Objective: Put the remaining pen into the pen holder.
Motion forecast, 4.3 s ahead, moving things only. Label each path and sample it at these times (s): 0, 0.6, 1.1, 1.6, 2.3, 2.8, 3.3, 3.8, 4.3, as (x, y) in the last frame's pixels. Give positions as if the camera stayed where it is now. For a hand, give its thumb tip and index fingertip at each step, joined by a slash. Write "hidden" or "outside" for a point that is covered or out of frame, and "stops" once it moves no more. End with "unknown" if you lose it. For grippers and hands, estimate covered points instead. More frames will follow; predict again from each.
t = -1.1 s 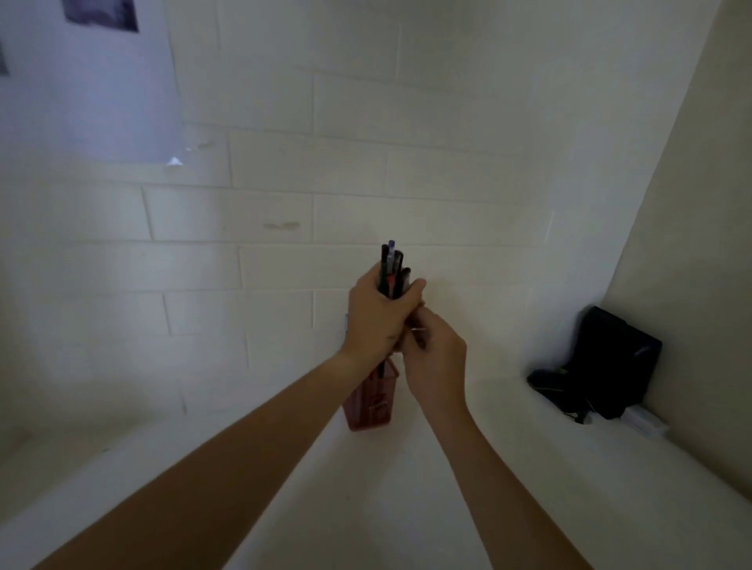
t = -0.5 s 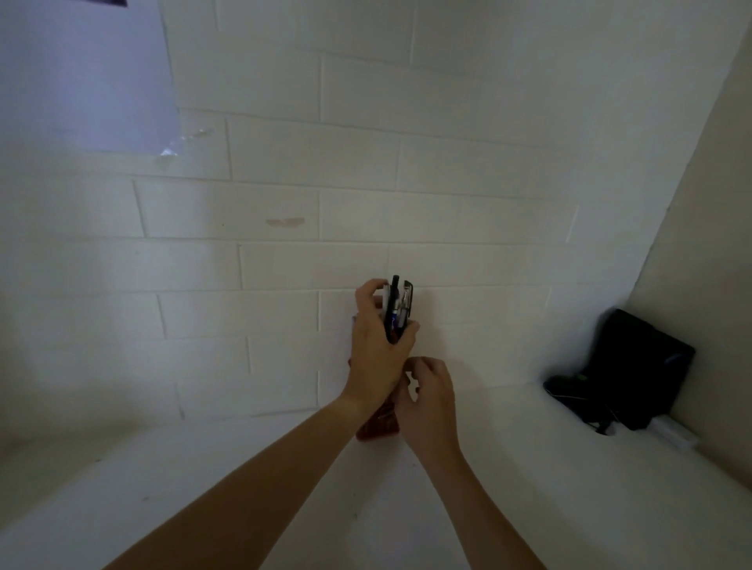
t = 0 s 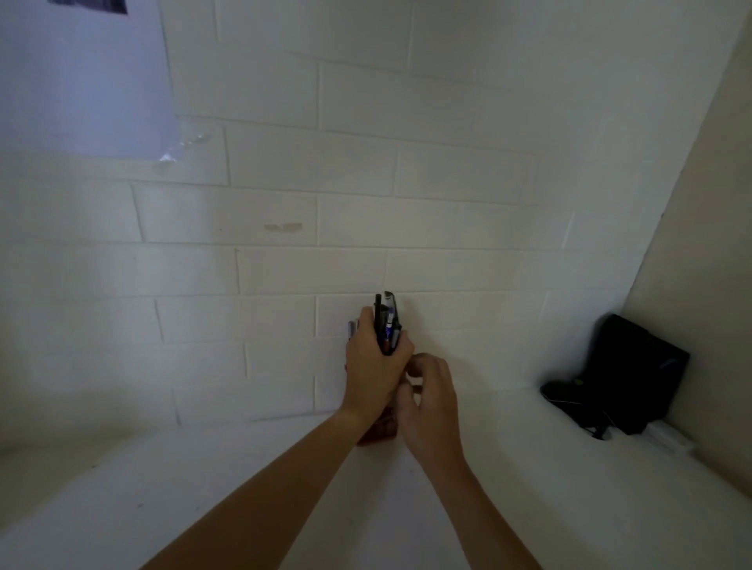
bunch of pens: (387, 338) (377, 344) (384, 350) (382, 355) (384, 360) (382, 360) (383, 356) (381, 360) (382, 365)
left hand: (404, 332)/(395, 327) (396, 332)/(368, 288) (404, 331)/(378, 284) (398, 344)/(379, 316) (395, 359)/(370, 340) (405, 379)/(380, 348) (406, 372)/(387, 347) (396, 380)/(384, 352) (390, 392)/(371, 356)
right hand: (405, 380)/(402, 367) (391, 376)/(391, 363) (402, 372)/(409, 340) (376, 404)/(395, 360) (368, 353)/(401, 316) (365, 367)/(399, 332) (372, 363)/(388, 341) (378, 365)/(386, 353) (392, 371)/(388, 354)

